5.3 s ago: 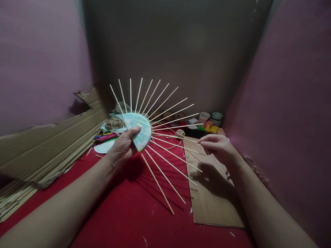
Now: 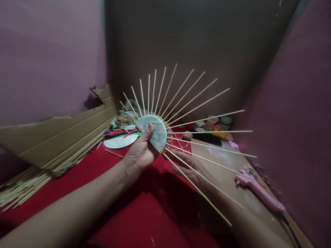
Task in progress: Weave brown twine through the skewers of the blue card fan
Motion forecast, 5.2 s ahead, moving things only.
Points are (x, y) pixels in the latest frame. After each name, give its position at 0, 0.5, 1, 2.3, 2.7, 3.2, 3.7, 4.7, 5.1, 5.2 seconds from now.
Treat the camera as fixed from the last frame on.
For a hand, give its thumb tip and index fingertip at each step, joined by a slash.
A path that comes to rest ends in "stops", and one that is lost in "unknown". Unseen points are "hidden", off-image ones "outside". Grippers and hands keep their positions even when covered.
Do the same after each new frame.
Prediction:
blue card fan with skewers: (154, 131) (168, 142) (171, 147) (170, 146) (170, 146) (165, 142) (156, 134) (142, 118) (138, 118) (141, 119)
brown twine strand: (176, 143) (185, 149) (192, 152) (191, 161) (190, 162) (189, 157) (185, 149) (181, 142) (178, 142) (178, 142)
left hand: (153, 126)/(156, 122) (170, 141)/(171, 139) (177, 152)/(177, 146) (176, 150)/(177, 146) (177, 151)/(178, 148) (177, 149)/(181, 148) (167, 140)/(166, 133) (156, 127)/(154, 118) (150, 124)/(149, 114) (151, 125)/(150, 116)
right hand: (172, 169)/(165, 156) (189, 151)/(189, 149) (196, 154)/(196, 151) (192, 159)/(196, 160) (189, 160)/(190, 156) (187, 158)/(188, 158) (195, 156)/(200, 160) (205, 149)/(209, 153) (202, 147)/(200, 149) (199, 150)/(199, 155)

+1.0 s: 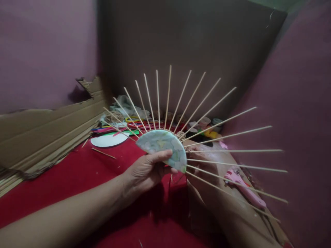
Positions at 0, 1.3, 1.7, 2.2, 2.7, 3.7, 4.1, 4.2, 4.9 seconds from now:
blue card fan with skewers: (164, 147) (164, 146) (164, 146) (159, 142) (150, 133) (135, 116) (131, 115) (134, 117) (150, 132)
brown twine strand: (186, 153) (185, 161) (184, 163) (182, 157) (179, 149) (175, 142) (172, 142) (172, 142) (178, 149)
left hand: (171, 152)/(171, 146) (170, 151)/(171, 147) (171, 151)/(172, 148) (171, 150)/(175, 148) (160, 140)/(160, 133) (150, 126)/(149, 116) (144, 122)/(143, 112) (145, 123)/(144, 114) (159, 137)/(158, 130)
right hand: (190, 154)/(190, 151) (186, 159)/(190, 161) (182, 161)/(183, 157) (181, 158)/(181, 158) (188, 157)/(193, 161) (198, 149)/(202, 153) (195, 147)/(193, 149) (192, 151)/(192, 155) (181, 156)/(176, 156)

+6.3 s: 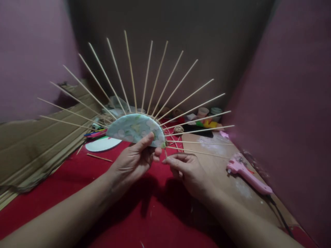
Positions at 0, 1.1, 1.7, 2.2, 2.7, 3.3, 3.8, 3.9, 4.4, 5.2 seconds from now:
blue card fan with skewers: (137, 130) (123, 120) (137, 128) (139, 131) (144, 136) (148, 140) (149, 141) (147, 139) (145, 135) (134, 124)
brown twine strand: (167, 153) (172, 141) (172, 145) (172, 146) (171, 151) (174, 155) (177, 154) (178, 153) (176, 148) (175, 138)
left hand: (154, 136)/(155, 137) (144, 125)/(141, 127) (146, 129)/(142, 129) (155, 140)/(156, 139) (157, 139)/(152, 142) (161, 147)/(161, 146) (163, 149)/(165, 147) (163, 148)/(167, 148) (161, 144)/(161, 145) (149, 133)/(146, 133)
right hand: (167, 159)/(165, 165) (192, 137)/(191, 139) (185, 145)/(188, 149) (175, 151)/(172, 142) (174, 156)/(175, 155) (171, 156)/(172, 157) (177, 150)/(177, 151) (178, 148)/(178, 150) (181, 145)/(184, 152) (197, 140)/(197, 145)

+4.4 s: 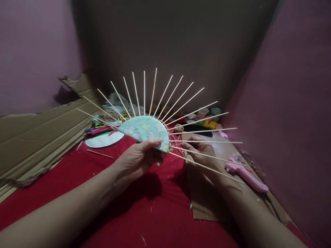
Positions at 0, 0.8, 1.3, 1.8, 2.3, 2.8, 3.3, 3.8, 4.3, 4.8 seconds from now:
blue card fan with skewers: (146, 132) (136, 120) (132, 115) (128, 113) (141, 121) (128, 114) (131, 116) (148, 129) (154, 133) (157, 140)
brown twine strand: (177, 146) (176, 136) (176, 134) (176, 136) (166, 142) (176, 137) (177, 134) (175, 139) (176, 143) (178, 145)
left hand: (162, 141)/(162, 142) (151, 130)/(148, 130) (145, 127)/(141, 129) (140, 124)/(138, 122) (152, 132)/(152, 135) (143, 125)/(139, 123) (144, 126)/(142, 124) (157, 140)/(160, 144) (162, 144)/(164, 151) (164, 152)/(167, 157)
right hand: (182, 143)/(184, 150) (197, 138)/(197, 143) (232, 122)/(227, 121) (216, 134)/(213, 131) (166, 163)/(164, 152) (204, 141)/(202, 145) (213, 132)/(215, 138) (191, 143)/(186, 131) (182, 150)/(182, 155) (176, 150)/(172, 149)

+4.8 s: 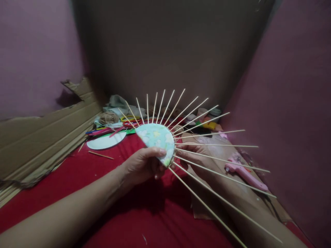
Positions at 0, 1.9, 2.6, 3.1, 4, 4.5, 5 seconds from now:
blue card fan with skewers: (158, 141) (155, 141) (150, 136) (142, 130) (141, 130) (158, 142) (157, 142)
brown twine strand: (178, 146) (177, 145) (181, 141) (181, 138) (183, 137) (182, 142) (178, 143)
left hand: (165, 152)/(168, 158) (169, 154)/(170, 139) (163, 147)/(161, 137) (156, 140)/(153, 128) (155, 140)/(152, 128) (164, 157)/(169, 152) (165, 154)/(168, 147)
right hand: (176, 151)/(172, 150) (181, 147)/(179, 147) (195, 134)/(196, 138) (200, 132)/(203, 137) (209, 128)/(213, 134) (192, 136)/(195, 143) (184, 147)/(176, 138)

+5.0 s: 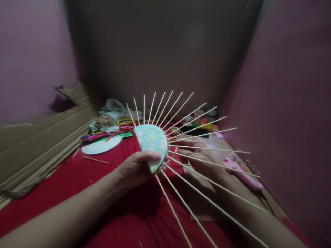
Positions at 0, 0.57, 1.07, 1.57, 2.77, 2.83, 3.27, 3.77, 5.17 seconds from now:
blue card fan with skewers: (152, 145) (154, 146) (153, 144) (152, 144) (144, 136) (144, 136) (143, 137) (157, 148) (156, 149)
brown twine strand: (173, 145) (175, 147) (175, 146) (176, 144) (181, 139) (182, 139) (178, 140) (177, 144) (175, 149)
left hand: (160, 157)/(163, 149) (165, 161)/(168, 154) (164, 161)/(166, 142) (163, 158)/(165, 151) (153, 149)/(154, 142) (152, 148)/(154, 141) (150, 147)/(153, 142) (161, 165)/(170, 157) (167, 165)/(173, 155)
right hand: (179, 149)/(172, 140) (172, 149)/(173, 150) unknown

